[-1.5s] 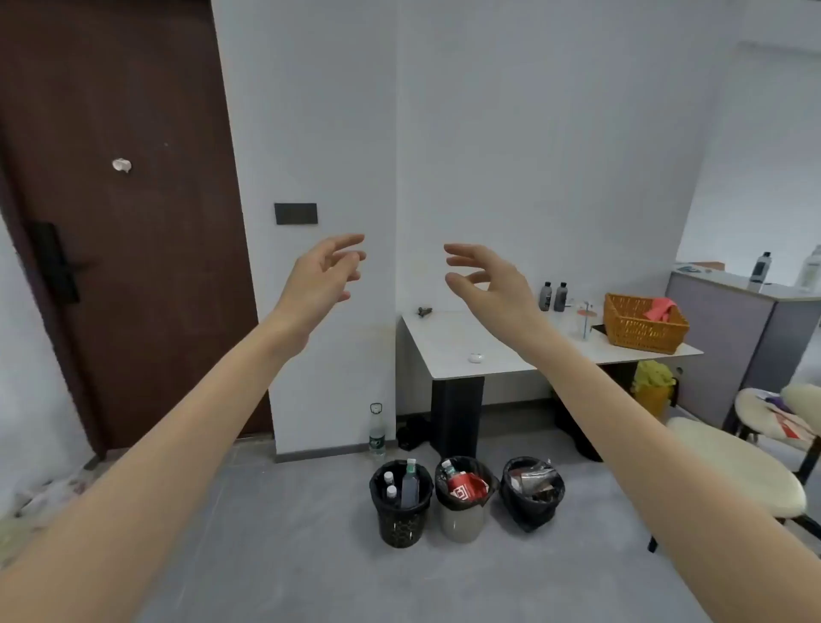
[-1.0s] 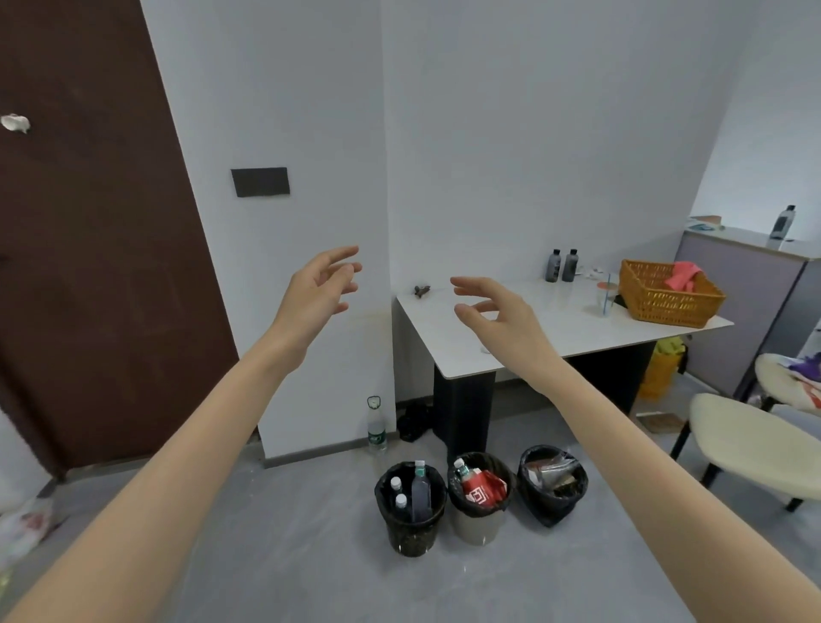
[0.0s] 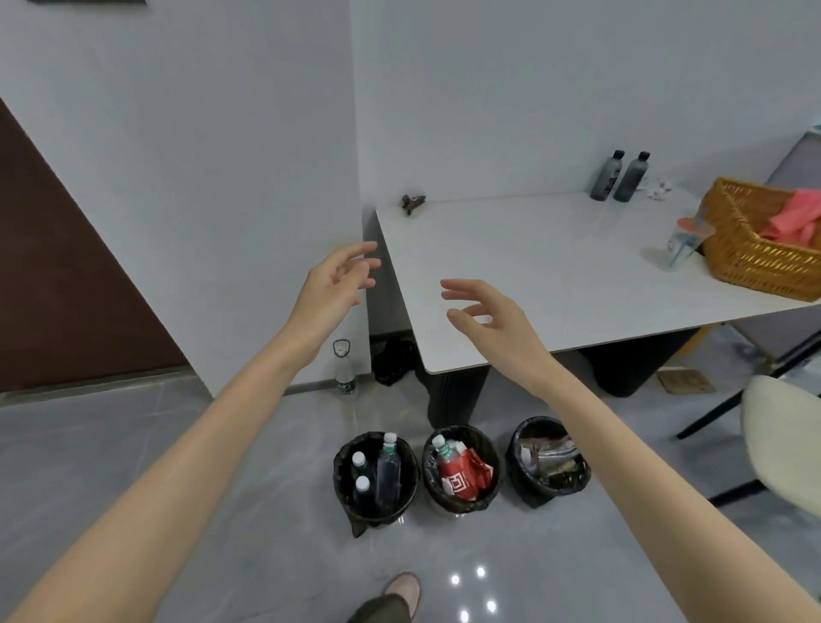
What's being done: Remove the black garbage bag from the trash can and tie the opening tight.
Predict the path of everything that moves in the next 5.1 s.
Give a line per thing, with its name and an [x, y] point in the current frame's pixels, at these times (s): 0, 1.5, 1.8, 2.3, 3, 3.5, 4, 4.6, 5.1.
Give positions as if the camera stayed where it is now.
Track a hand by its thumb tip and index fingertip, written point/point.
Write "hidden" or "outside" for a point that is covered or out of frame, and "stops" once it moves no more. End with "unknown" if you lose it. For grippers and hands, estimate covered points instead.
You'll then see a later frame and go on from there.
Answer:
black trash can with gold rim: [377, 488] [377, 488] [377, 488] [377, 488] [379, 488] [385, 514] [411, 568] [421, 580] [421, 580]
black garbage bag of plastic bottles: [376, 478] [376, 478] [376, 478] [376, 478] [378, 480] [385, 508] [407, 558] [410, 559] [415, 565]
left hand: [363, 261]/[378, 241] [410, 473]/[411, 463] [396, 487]/[394, 475] [381, 506]/[380, 500] [383, 511]/[379, 517] [386, 551]/[382, 549] [404, 607]/[407, 619] [391, 615]/[393, 609] [413, 620]/outside
right hand: [452, 309]/[442, 281] [451, 459]/[443, 455] [430, 475]/[423, 471] [433, 487]/[425, 484] [427, 500]/[420, 494] [428, 517]/[421, 508] [447, 572]/[438, 566] [459, 565]/[457, 549] [452, 593]/[445, 599]

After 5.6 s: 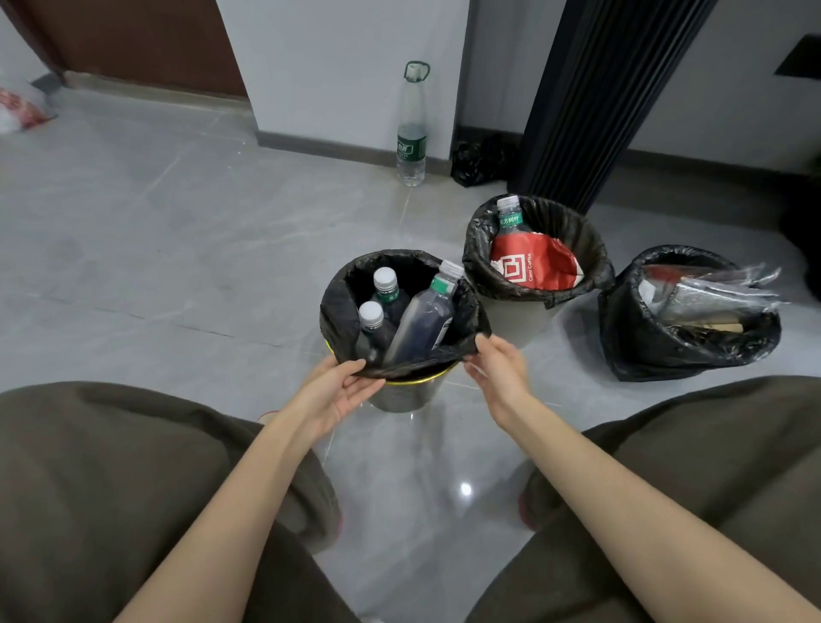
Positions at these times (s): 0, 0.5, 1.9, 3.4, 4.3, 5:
black trash can with gold rim: [402, 347] [402, 347] [402, 347] [402, 347] [397, 318] [393, 236]
black garbage bag of plastic bottles: [403, 317] [404, 312] [406, 326] [401, 305] [423, 232] [516, 263]
left hand: [367, 366]/[365, 358] [341, 313]/[332, 334] [341, 296]/[323, 310] [382, 333]/[370, 368] [374, 338]/[367, 325] [379, 257]/[377, 255]
right hand: [476, 338]/[475, 343] [496, 287]/[497, 303] [473, 289]/[466, 301] [438, 317]/[438, 331] [481, 173]/[452, 167] [557, 191]/[534, 215]

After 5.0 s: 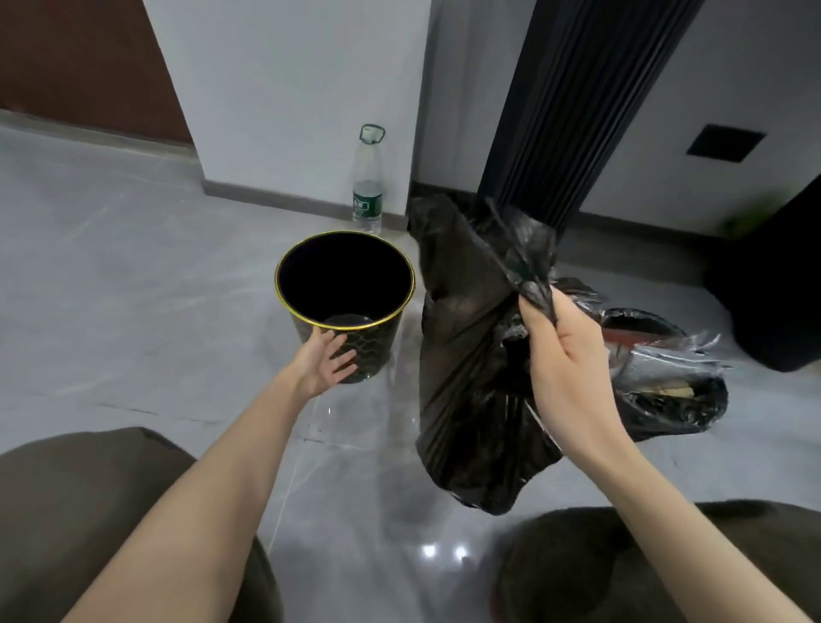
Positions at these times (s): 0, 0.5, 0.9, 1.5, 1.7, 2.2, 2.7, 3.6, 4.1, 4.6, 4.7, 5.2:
black garbage bag of plastic bottles: [481, 360] [482, 378] [429, 488] [430, 508] [433, 497] [444, 488] [426, 495] [436, 500] stops
left hand: [331, 328]/[329, 324] [366, 306]/[367, 301] [370, 290]/[388, 315] [392, 394]/[380, 398] [378, 398]/[379, 406] [415, 409]/[387, 400] [327, 441]/[336, 432] [378, 439]/[381, 453] [371, 417]/[378, 427] [338, 472]/[361, 422] [342, 471]/[346, 470] [359, 424]/[383, 430]
right hand: [524, 293]/[501, 322] [540, 288]/[502, 294] [454, 374]/[481, 420] [438, 471]/[467, 489] [454, 458]/[489, 472] [487, 459]/[512, 438] [530, 479]/[527, 467] [344, 504]/[371, 431] [364, 459]/[372, 427] [384, 473]/[377, 460] [386, 475]/[379, 467] [378, 484]/[379, 468]

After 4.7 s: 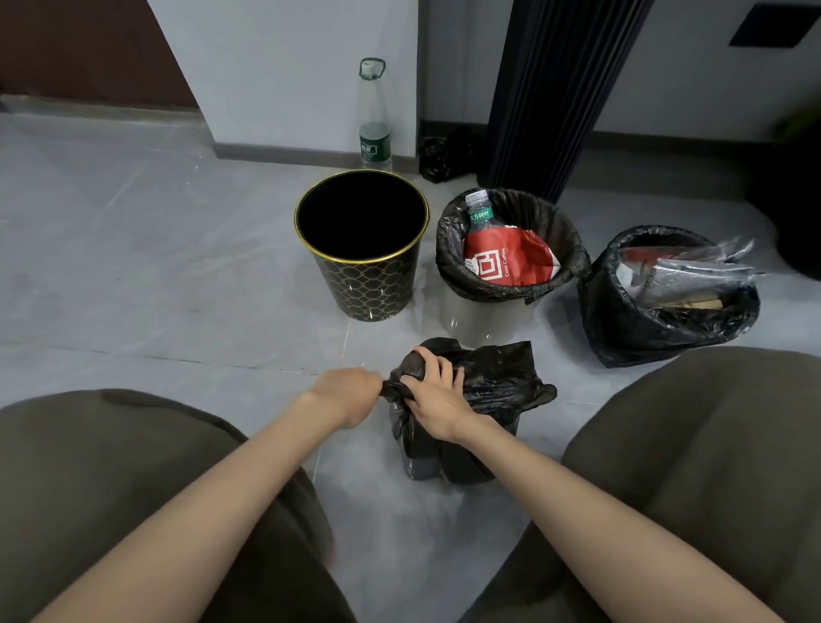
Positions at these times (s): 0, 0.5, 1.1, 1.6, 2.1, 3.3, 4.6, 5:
black garbage bag of plastic bottles: [459, 409] [454, 407] [454, 411] [451, 410] [456, 411] [452, 420] [444, 429] [437, 425]
left hand: [367, 389]/[372, 389] [379, 347]/[402, 351] [398, 338]/[400, 357] [401, 327]/[426, 340] [472, 363]/[460, 341] [486, 373]/[481, 379] [484, 391]/[479, 378] [476, 390]/[464, 374]
right hand: [409, 394]/[403, 388] [402, 401]/[403, 388] [402, 398]/[410, 393] [431, 436]/[423, 368] [537, 365]/[525, 364] [557, 336]/[544, 331] [510, 376]/[512, 391] [515, 355]/[494, 356]

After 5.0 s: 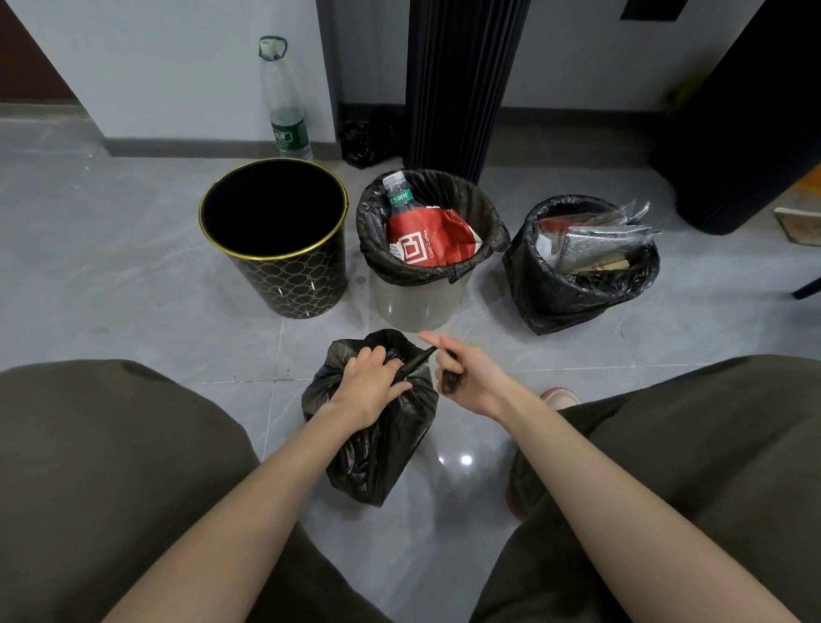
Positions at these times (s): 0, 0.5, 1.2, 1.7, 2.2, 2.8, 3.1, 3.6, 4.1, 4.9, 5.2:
black garbage bag of plastic bottles: [372, 416] [370, 418] [372, 420] [388, 424] [388, 426] [387, 424] [390, 422] [388, 419] [395, 419] [402, 423] [400, 427]
left hand: [409, 375]/[397, 360] [395, 368]/[397, 364] [401, 370]/[401, 373] [390, 341]/[404, 328] [350, 352]/[373, 354] [351, 336]/[359, 346] [346, 331]/[353, 346] [386, 366]/[364, 339] [373, 344]/[390, 349] [396, 356]/[398, 379] [395, 360]/[394, 382]
right hand: [440, 336]/[419, 340] [417, 350]/[420, 372] [442, 322]/[424, 329] [447, 334]/[427, 336] [401, 376]/[397, 358] [379, 411]/[395, 378] [374, 413]/[391, 377] [404, 363]/[409, 384] [394, 371]/[407, 394] [429, 342]/[410, 353] [417, 365]/[407, 371]

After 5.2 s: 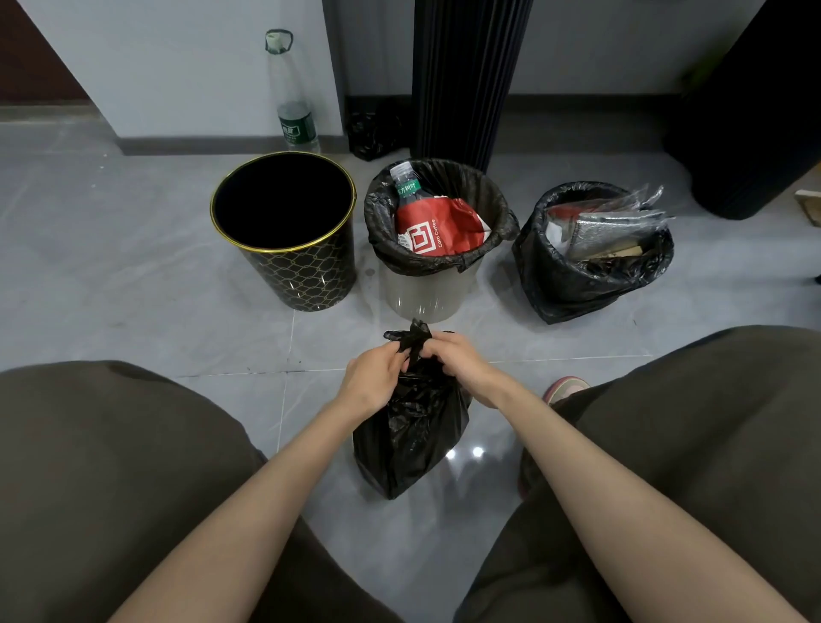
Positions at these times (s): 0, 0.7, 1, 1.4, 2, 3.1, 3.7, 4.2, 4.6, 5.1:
left hand: [404, 348]/[404, 369] [396, 353]/[399, 361] [399, 344]/[410, 337] [397, 341]/[404, 344] [360, 346]/[361, 344] [376, 360]/[379, 358] [379, 365]/[387, 364] [365, 343]/[371, 342] [359, 353]/[369, 354] [416, 365]/[423, 359]
right hand: [427, 353]/[416, 358] [419, 345]/[418, 353] [414, 352]/[397, 344] [408, 347]/[394, 345] [454, 368]/[435, 362] [449, 392]/[443, 399] [408, 399]/[418, 403] [428, 383]/[432, 373] [459, 373]/[452, 375] [442, 335]/[437, 344]

